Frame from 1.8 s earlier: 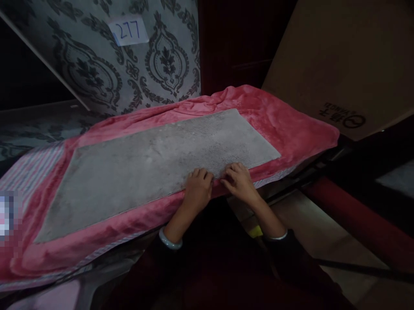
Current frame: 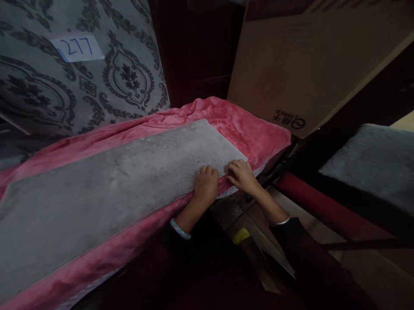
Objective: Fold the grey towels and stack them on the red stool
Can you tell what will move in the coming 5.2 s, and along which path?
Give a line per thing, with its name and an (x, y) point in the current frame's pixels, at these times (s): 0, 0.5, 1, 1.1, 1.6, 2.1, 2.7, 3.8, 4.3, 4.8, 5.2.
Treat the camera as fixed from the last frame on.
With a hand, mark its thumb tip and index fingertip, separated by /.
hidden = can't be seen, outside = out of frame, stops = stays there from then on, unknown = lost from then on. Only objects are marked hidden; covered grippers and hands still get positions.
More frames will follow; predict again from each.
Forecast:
left hand: (215, 180)/(216, 177) (217, 176)/(219, 175) (221, 176)/(221, 171) (221, 174)/(223, 171) (222, 176)/(224, 174) (218, 180)/(219, 179) (206, 188)/(209, 182) (71, 271)/(81, 246) outside/(23, 299) (58, 286)/(63, 279) (60, 284)/(68, 277)
right hand: (227, 176)/(225, 172) (231, 171)/(228, 167) (234, 170)/(228, 163) (232, 171)/(226, 165) (232, 172)/(228, 169) (242, 166)/(238, 163) (239, 166)/(229, 160) (143, 222)/(136, 222) (106, 247)/(101, 253) (89, 261)/(87, 263) (87, 264)/(85, 268)

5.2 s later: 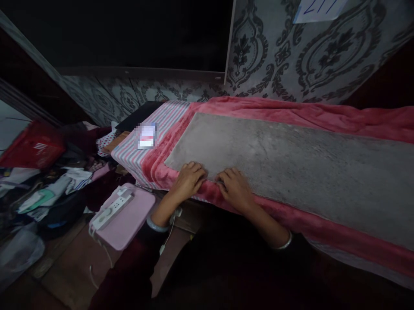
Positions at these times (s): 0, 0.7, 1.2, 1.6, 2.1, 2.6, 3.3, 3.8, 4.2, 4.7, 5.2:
left hand: (203, 179)/(206, 179) (202, 189)/(209, 174) (198, 175)/(195, 160) (188, 161)/(189, 153) (189, 163)/(184, 151) (189, 159)/(184, 147) (207, 159)/(206, 146) (210, 138)/(211, 127) (212, 147)/(212, 134) (199, 166)/(203, 153) (192, 169)/(196, 158)
right hand: (218, 182)/(216, 183) (210, 199)/(207, 178) (205, 196)/(199, 175) (206, 192)/(194, 176) (203, 194)/(196, 175) (211, 186)/(204, 166) (211, 198)/(204, 177) (223, 148)/(218, 135) (220, 155)/(216, 143) (210, 185)/(203, 169) (214, 194)/(203, 175)

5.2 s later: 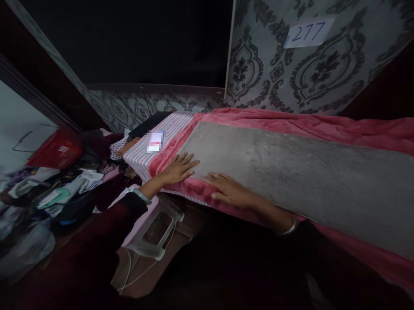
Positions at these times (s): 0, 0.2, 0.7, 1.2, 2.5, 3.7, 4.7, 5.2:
left hand: (193, 171)/(197, 162) (205, 161)/(208, 154) (229, 173)/(234, 161) (222, 179)/(228, 167) (274, 197)/(288, 194) (324, 224)/(348, 222) (351, 228)/(377, 226) (343, 243)/(376, 246)
right hand: (210, 194)/(202, 177) (239, 163)/(233, 151) (244, 176)/(239, 163) (241, 197)/(231, 181) (298, 211)/(286, 191) (345, 216)/(337, 193) (396, 213)/(390, 193) (406, 240)/(405, 215)

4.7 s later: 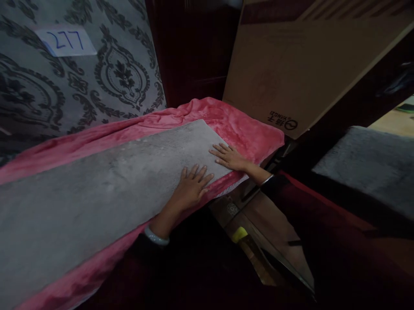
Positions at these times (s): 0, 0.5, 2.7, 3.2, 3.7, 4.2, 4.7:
grey towel: (120, 181) (120, 181) (151, 183) (147, 183) (140, 188) (164, 176) (165, 172)
left hand: (206, 189)/(212, 176) (208, 203)/(217, 189) outside outside outside (137, 206)/(146, 199) (151, 199)/(158, 185)
right hand: (214, 162)/(209, 152) (224, 172)/(217, 159) unknown

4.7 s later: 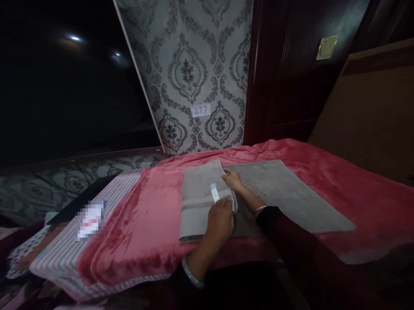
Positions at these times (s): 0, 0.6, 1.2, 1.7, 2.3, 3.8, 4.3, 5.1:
grey towel: (243, 196) (248, 196) (251, 195) (249, 197) (248, 198) (250, 194) stops
left hand: (227, 215)/(233, 205) (230, 222)/(235, 212) (196, 208)/(194, 197) (198, 243)/(194, 212) (193, 236)/(193, 212) (191, 205)/(187, 196) unknown
right hand: (221, 179)/(218, 173) (229, 181)/(229, 181) (235, 181)/(237, 182) (236, 187)/(239, 191) unknown

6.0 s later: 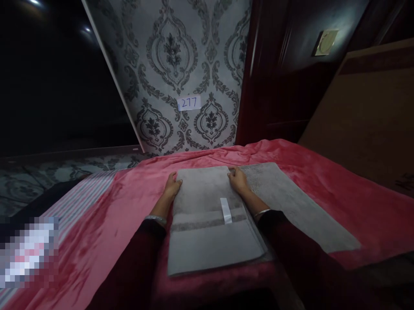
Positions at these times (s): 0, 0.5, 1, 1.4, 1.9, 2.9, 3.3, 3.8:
left hand: (184, 179)/(177, 172) (179, 182)/(176, 175) (180, 182)/(177, 176) (179, 181)/(177, 176) (180, 181)/(176, 175) (181, 183)/(181, 174) (189, 180)/(189, 170) (201, 188)/(198, 177)
right hand: (228, 176)/(227, 171) (229, 177)/(229, 171) (226, 175)/(227, 174) (228, 176)/(229, 178) (232, 178)/(229, 180) (232, 179)/(226, 173) (224, 176)/(222, 168) (214, 183)/(217, 173)

